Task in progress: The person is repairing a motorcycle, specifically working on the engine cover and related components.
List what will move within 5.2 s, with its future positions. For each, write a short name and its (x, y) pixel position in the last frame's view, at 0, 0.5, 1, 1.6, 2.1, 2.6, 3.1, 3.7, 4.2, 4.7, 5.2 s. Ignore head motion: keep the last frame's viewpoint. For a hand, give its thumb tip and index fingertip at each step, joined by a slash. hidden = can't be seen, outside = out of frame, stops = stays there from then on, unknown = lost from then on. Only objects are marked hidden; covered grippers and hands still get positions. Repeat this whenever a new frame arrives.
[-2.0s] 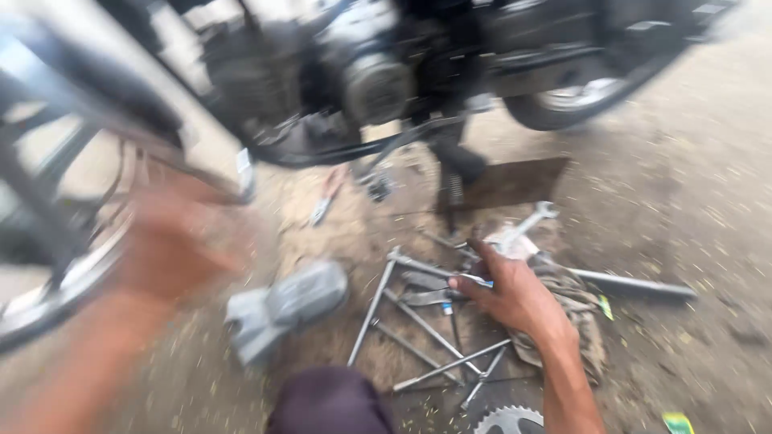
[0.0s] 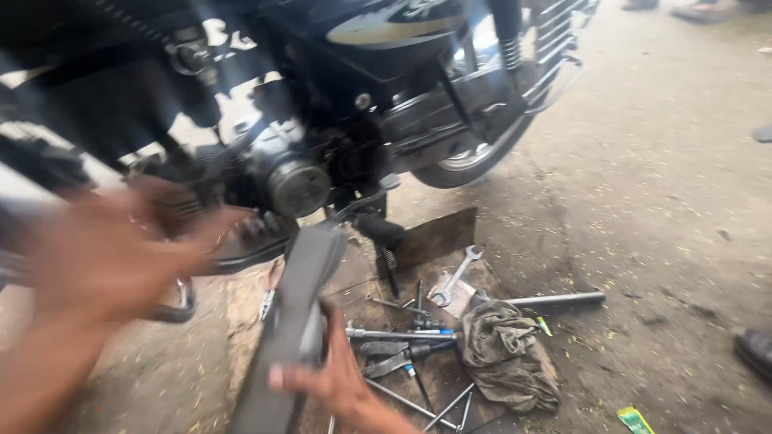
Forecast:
grey metal engine cover: (289, 332) (313, 190) (328, 182) (315, 193) (309, 197) stops
silver chain sprocket: outside outside outside outside outside outside outside (596, 365) (574, 344) stops
small chrome socket: hidden hidden hidden hidden hidden hidden outside outside outside outside (362, 408)
right hand: (277, 376)/(318, 298) (321, 157)/(334, 192) (308, 172)/(323, 175) (304, 186)/(313, 195) (349, 195)/(357, 192) outside (538, 403)/(533, 376) (614, 349)/(634, 356) outside outside (443, 349)/(443, 344)

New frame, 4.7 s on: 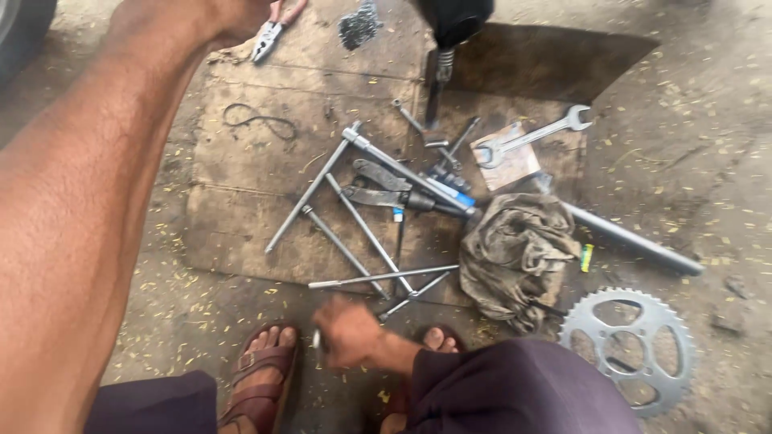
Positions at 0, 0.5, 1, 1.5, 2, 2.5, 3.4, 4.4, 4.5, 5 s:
small chrome socket: (317, 339) (318, 215) stops
left hand: outside/(249, 12) (273, 4)/(238, 3) outside outside outside outside outside outside outside outside
right hand: (326, 346)/(323, 325) (440, 218)/(446, 209) (415, 161)/(414, 159) (411, 163)/(409, 158) outside outside (312, 92)/(322, 95) (348, 206)/(357, 190) (352, 200)/(362, 187) (332, 193)/(331, 187)

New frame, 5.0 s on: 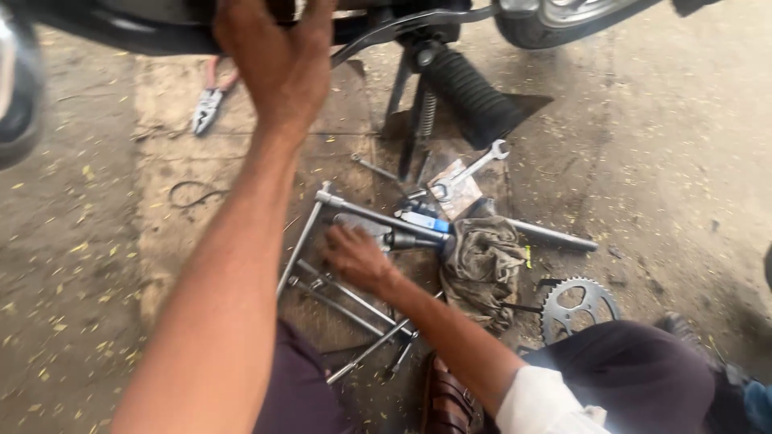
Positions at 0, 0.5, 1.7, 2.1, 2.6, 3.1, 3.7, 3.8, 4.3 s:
dirty cloth rag: (482, 268) (482, 268) (482, 268) (482, 268) (482, 268) (473, 272) (495, 273) (492, 254) (486, 282)
steel bolt: hidden (356, 219) (313, 20) (322, 29) hidden hidden hidden hidden hidden
left hand: outside outside (308, 3)/outside (308, 19)/outside (308, 15)/outside (293, 7)/(288, 3) (454, 225)/(451, 228) (468, 248)/(463, 246) (494, 307)/(467, 279)
right hand: (332, 254)/(329, 248) (341, 213)/(336, 203) (314, 24)/(333, 25) (322, 31)/(341, 35) (336, 102)/(349, 82) (489, 265)/(495, 253) (514, 247)/(507, 234) (490, 261)/(482, 251) (492, 246)/(480, 249)

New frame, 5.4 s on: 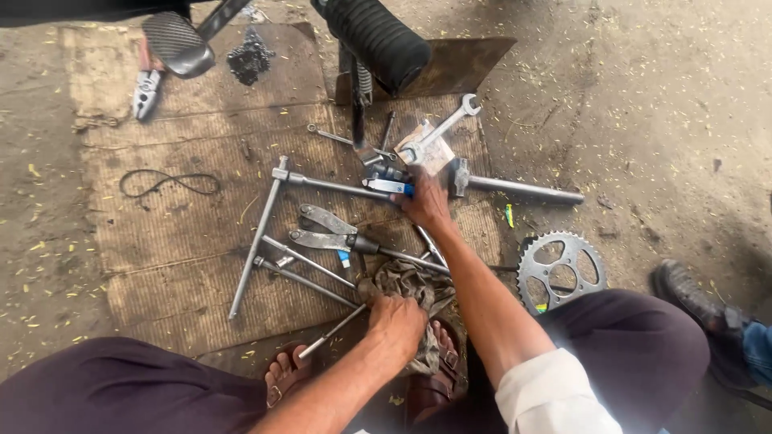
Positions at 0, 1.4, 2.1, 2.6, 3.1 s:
dirty cloth rag: (407, 295) (408, 320) (424, 291) stops
left hand: (398, 339)/(399, 330) (384, 329)/(386, 323) outside outside outside
right hand: (396, 198)/(413, 171) (351, 224)/(353, 219) (418, 17)/outside outside outside

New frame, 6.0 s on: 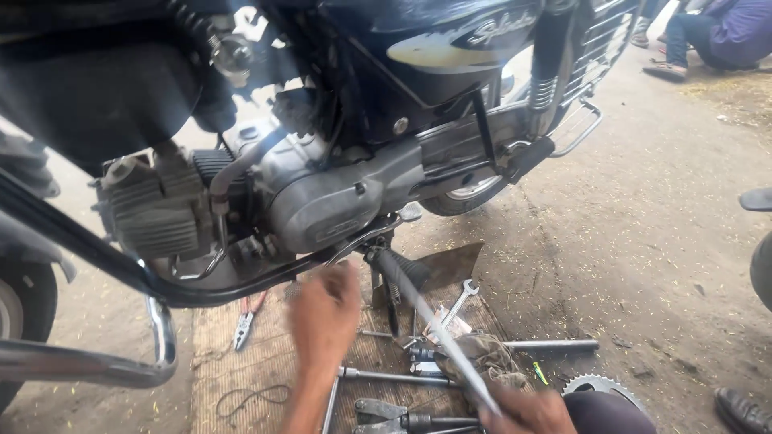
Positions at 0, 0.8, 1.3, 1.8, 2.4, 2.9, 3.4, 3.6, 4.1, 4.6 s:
left hand: (360, 265)/(342, 271) (440, 285)/(459, 281) (444, 297)/(453, 298) (440, 285)/(450, 289) (437, 281)/(446, 288) (433, 270)/(445, 279) (424, 263)/(437, 277) (426, 266)/(439, 279) (422, 260)/(435, 275) (421, 266)/(435, 277)

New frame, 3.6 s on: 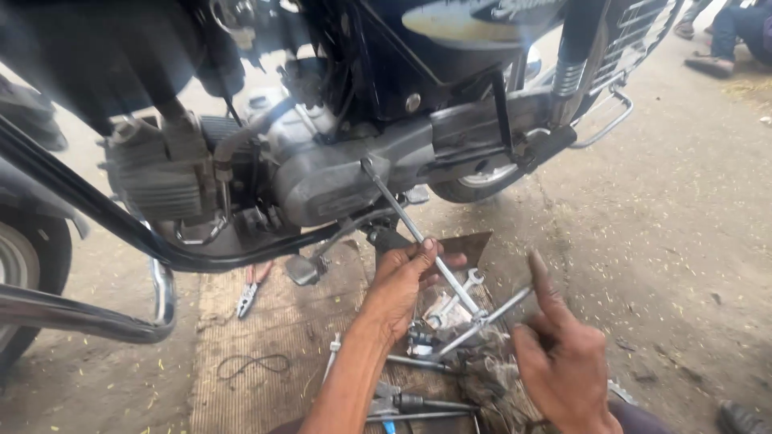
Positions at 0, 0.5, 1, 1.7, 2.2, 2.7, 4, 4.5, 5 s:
steel T-handle socket wrench: (423, 241) (425, 243) (422, 250) (346, 258) (348, 277) (359, 287) stops
left hand: (433, 242)/(445, 257) (430, 235)/(441, 252) (427, 242)/(441, 253) (374, 272)/(370, 268) (373, 289)/(370, 296) (385, 311)/(396, 325) (379, 298)/(389, 318) (375, 294)/(387, 310) (375, 294)/(385, 307)
right hand: (496, 351)/(494, 312) (478, 370)/(466, 363) (448, 334)/(450, 281) (401, 317)/(399, 290) (386, 337)/(393, 312) unknown

